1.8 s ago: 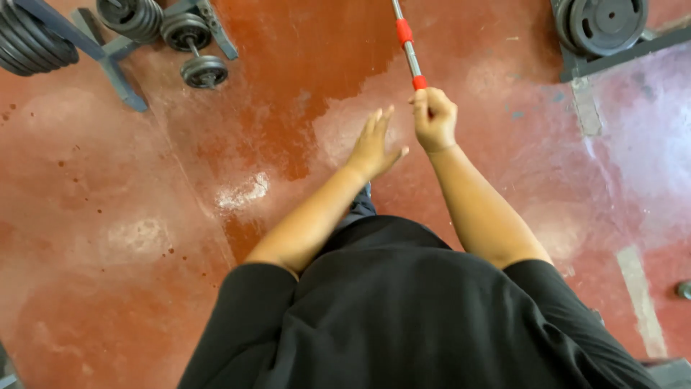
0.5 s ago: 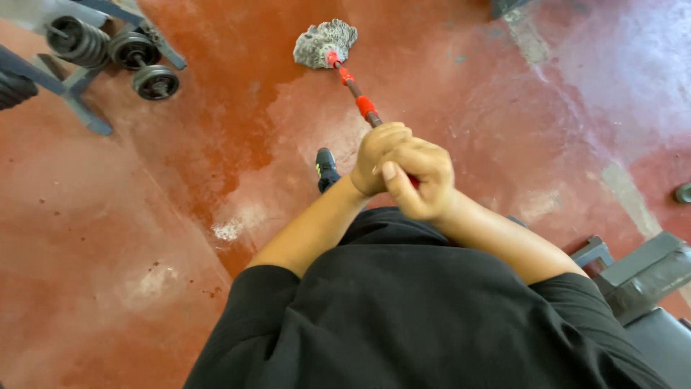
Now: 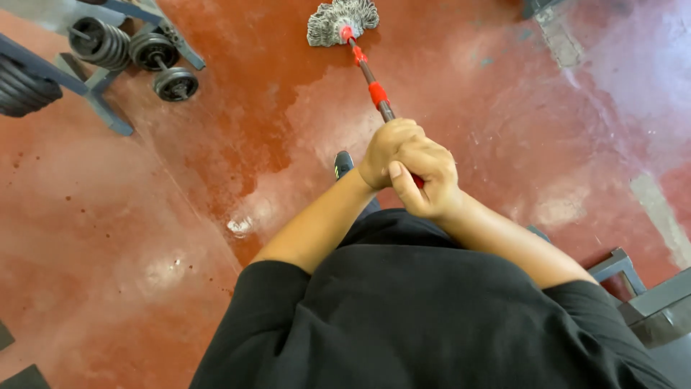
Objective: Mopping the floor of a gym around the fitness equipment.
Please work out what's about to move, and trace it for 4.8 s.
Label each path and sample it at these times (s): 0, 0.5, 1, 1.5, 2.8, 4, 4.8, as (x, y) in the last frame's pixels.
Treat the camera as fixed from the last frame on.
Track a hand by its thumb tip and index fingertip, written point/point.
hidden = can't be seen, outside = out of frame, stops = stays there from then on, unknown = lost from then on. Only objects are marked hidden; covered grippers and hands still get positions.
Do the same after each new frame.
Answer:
string mop with red and silver handle: (378, 94) (332, 7) (327, 1) (368, 72) (405, 98) outside (398, 61)
left hand: (429, 162)/(420, 151) (377, 88)/(377, 70) (369, 70)/(367, 58) (404, 135)/(397, 123) (434, 157)/(428, 160) (389, 88)/(395, 43) (399, 129)/(411, 113)
right hand: (395, 164)/(389, 181) (332, 67)/(344, 89) (310, 45)/(325, 66) (375, 133)/(387, 153) (391, 195)/(390, 198) (393, 18)/(391, 28) (368, 127)/(366, 131)

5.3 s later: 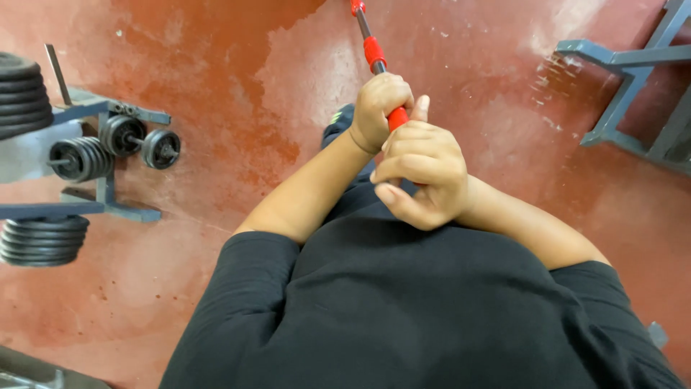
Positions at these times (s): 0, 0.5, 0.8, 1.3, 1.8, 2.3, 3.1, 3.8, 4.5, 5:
string mop with red and silver handle: (374, 52) outside outside outside outside outside outside (348, 119) outside outside
left hand: (420, 104)/(405, 111) outside (310, 17)/outside outside outside outside (367, 49)/(354, 44) (375, 210)/(383, 195) (373, 31)/(374, 28) outside/(339, 4)
right hand: (381, 186)/(378, 180) outside outside outside outside outside (304, 25)/(309, 45) (321, 194)/(320, 217) (330, 3)/(333, 12) outside

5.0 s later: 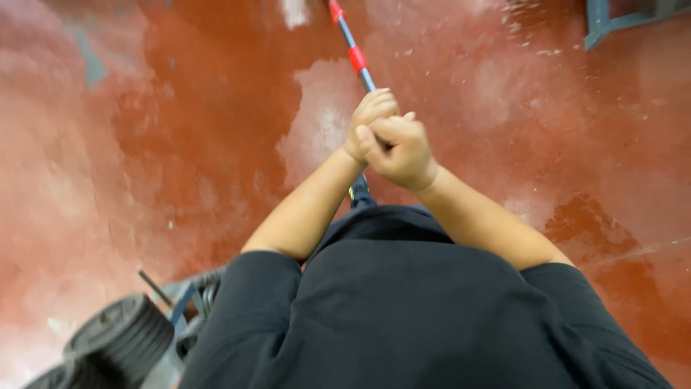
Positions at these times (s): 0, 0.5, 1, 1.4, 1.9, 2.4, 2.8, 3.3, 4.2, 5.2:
string mop with red and silver handle: (357, 59) (374, 43) outside outside outside outside outside outside outside outside
left hand: (392, 136)/(393, 127) (398, 91)/(373, 55) (449, 56)/(430, 46) outside outside outside outside outside outside outside
right hand: (360, 132)/(375, 150) (369, 114)/(383, 133) (427, 35)/(428, 54) outside outside outside outside outside unknown

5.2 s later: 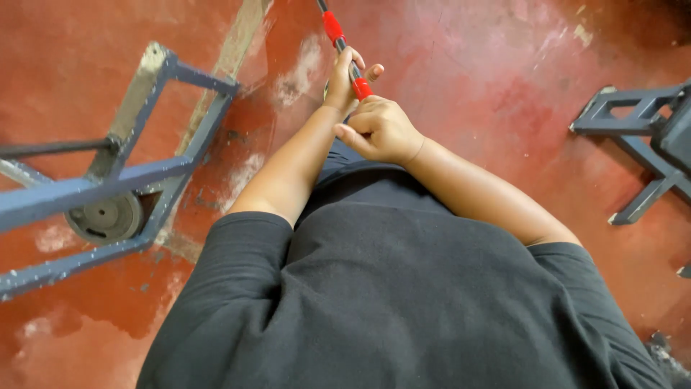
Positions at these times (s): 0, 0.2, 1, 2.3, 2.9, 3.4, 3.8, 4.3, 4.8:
string mop with red and silver handle: (333, 28) outside outside outside outside outside outside outside outside
left hand: (351, 51)/(355, 63) outside outside outside outside outside outside outside outside
right hand: (339, 127)/(362, 141) (335, 7)/(360, 31) outside outside outside outside outside outside outside

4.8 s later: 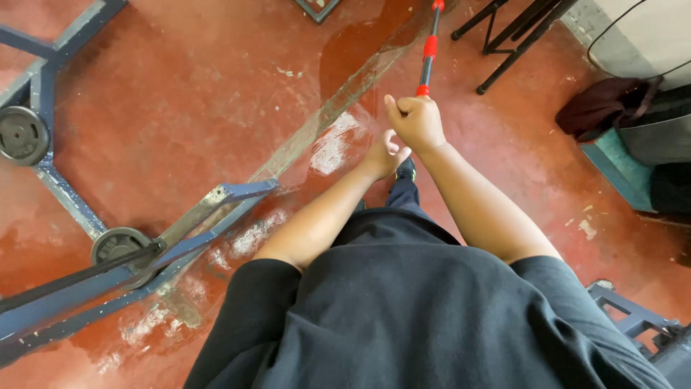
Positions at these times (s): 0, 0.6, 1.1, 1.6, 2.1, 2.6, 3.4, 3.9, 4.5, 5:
string mop with red and silver handle: (430, 48) (443, 82) (490, 2) (496, 65) (502, 199) (487, 96) (492, 54) (500, 4) (503, 159) (435, 121)
left hand: (407, 149)/(395, 132) (475, 155)/(452, 153) (498, 69)/(494, 69) (504, 113)/(503, 118) (555, 228)/(539, 229) (478, 165)/(467, 126) (514, 112)/(515, 114) (529, 37)/(528, 36) (563, 206)/(550, 196) (450, 166)/(458, 150)
right hand: (389, 102)/(405, 124) (427, 176)/(423, 183) (494, 69)/(501, 65) (512, 134)/(514, 128) (567, 284)/(549, 270) (487, 161)/(494, 165) (507, 137)/(501, 130) (535, 45)/(524, 44) (566, 237)/(551, 237) (463, 204)/(474, 209)

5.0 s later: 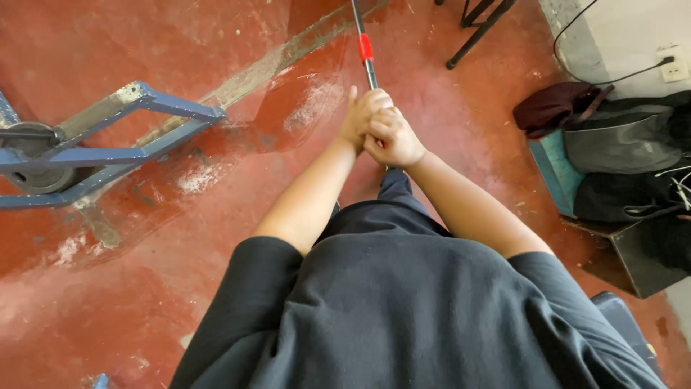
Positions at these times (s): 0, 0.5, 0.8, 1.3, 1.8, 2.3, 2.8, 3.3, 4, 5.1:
string mop with red and silver handle: (365, 48) (388, 55) (378, 19) (386, 46) (365, 32) (361, 75) (345, 54) (289, 104) (259, 136) (419, 86)
left hand: (384, 114)/(394, 98) (457, 135)/(441, 118) (423, 82)/(423, 69) (451, 115)/(440, 109) (400, 90)/(403, 83) (436, 118)/(418, 123) (388, 110)/(383, 108) (336, 140)/(338, 136) (298, 163)/(305, 175) (497, 99)/(475, 93)
right hand: (364, 131)/(373, 139) (429, 132)/(416, 136) (402, 90)/(390, 93) (431, 139)/(416, 153) (385, 116)/(375, 114) (398, 148)/(387, 141) (365, 138)/(353, 139) (289, 183)/(278, 190) (288, 208)/(282, 213) (494, 114)/(483, 123)

